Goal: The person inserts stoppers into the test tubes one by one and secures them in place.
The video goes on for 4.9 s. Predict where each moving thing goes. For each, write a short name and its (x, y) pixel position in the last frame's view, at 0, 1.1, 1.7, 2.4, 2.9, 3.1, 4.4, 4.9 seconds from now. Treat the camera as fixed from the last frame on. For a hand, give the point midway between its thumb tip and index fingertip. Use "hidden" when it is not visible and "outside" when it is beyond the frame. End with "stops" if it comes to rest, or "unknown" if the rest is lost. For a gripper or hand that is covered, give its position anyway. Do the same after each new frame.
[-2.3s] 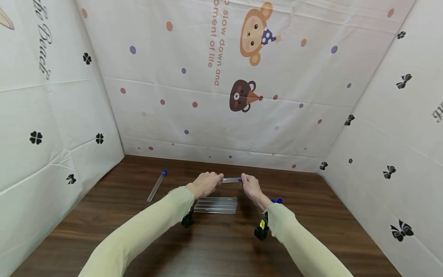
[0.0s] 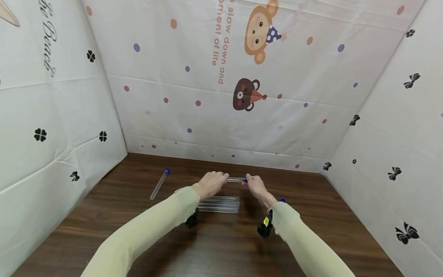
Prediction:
clear test tube: (229, 179) (226, 177) (229, 178) (231, 176) (229, 179) (227, 178) (193, 176) (183, 177)
blue stopper: (245, 180) (242, 177) (244, 177) (246, 175) (244, 179) (240, 175) (203, 164) (190, 165)
left hand: (224, 184) (224, 182) (224, 183) (227, 182) (228, 184) (226, 183) (194, 180) (183, 181)
right hand: (246, 181) (246, 179) (248, 179) (249, 176) (247, 181) (249, 179) (267, 181) (267, 183)

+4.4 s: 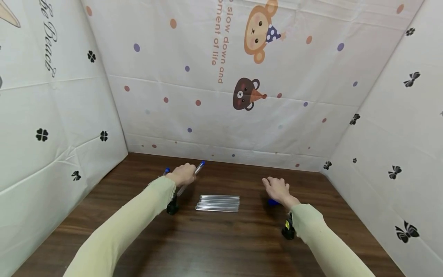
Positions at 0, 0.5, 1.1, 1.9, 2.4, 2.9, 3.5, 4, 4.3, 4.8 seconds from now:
clear test tube: (193, 175) (183, 177) (173, 179) (167, 183) stops
blue stopper: (203, 163) (190, 164) (180, 164) (174, 168) (173, 172) stops
left hand: (195, 179) (183, 180) (176, 180) (170, 182) (170, 184) (171, 179) (209, 184) (220, 199) stops
right hand: (267, 180) (267, 182) (269, 182) (272, 183) (272, 185) (272, 185) (270, 199) (272, 204) (271, 205) (268, 203)

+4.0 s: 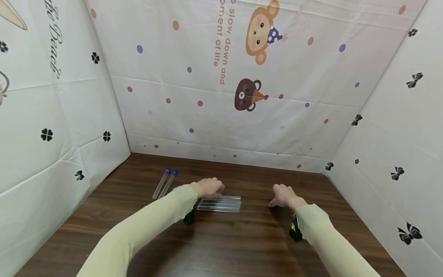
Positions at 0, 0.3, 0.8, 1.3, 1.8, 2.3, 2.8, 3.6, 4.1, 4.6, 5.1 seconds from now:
clear test tube: (223, 197) (223, 197) (223, 195) (224, 185) (224, 179) (225, 181) (226, 181) (229, 182) (229, 183) (227, 180) (227, 178)
blue stopper: hidden (267, 201) (266, 199) (262, 192) (256, 183) (252, 182) (249, 182) (247, 182) (246, 183) (243, 180) (244, 178)
left hand: (221, 199) (222, 201) (222, 199) (223, 188) (226, 181) (226, 182) (228, 182) (230, 184) (231, 184) (227, 184) (226, 182)
right hand: (274, 205) (272, 205) (269, 203) (264, 196) (258, 189) (254, 188) (251, 186) (248, 187) (247, 187) (245, 182) (247, 181)

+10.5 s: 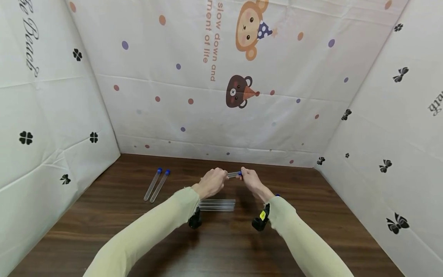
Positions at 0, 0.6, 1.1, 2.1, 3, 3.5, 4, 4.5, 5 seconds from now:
clear test tube: (227, 175) (228, 176) (227, 175) (207, 170) (182, 176) (170, 183) (166, 187) hidden hidden
blue stopper: (240, 174) (240, 174) (240, 174) (218, 164) (190, 159) (178, 166) (176, 169) (173, 171) (172, 171)
left hand: (226, 180) (227, 181) (226, 179) (206, 174) (184, 174) (173, 179) (169, 182) stops
right hand: (242, 174) (242, 175) (242, 175) (260, 173) (265, 173) (266, 175) (266, 177) stops

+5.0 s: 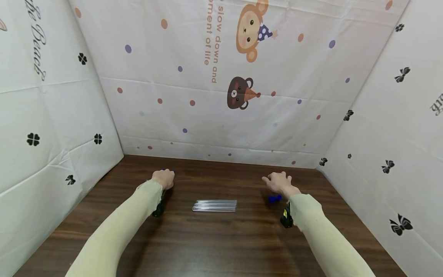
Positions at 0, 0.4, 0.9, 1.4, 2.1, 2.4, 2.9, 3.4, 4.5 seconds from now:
clear test tube: (217, 202) (217, 202) (217, 202) (217, 200) (218, 197) (217, 189) (216, 180) (217, 180) (221, 181)
blue stopper: hidden hidden hidden hidden hidden (267, 198) (263, 186) (254, 180) (244, 181)
left hand: (169, 183) (184, 177) (213, 201) (215, 203) (216, 200) (215, 192) (212, 183) (214, 183) (220, 184)
right hand: (267, 181) (269, 188) (272, 202) (272, 200) (270, 199) (270, 200) (267, 191) (257, 184) (246, 185)

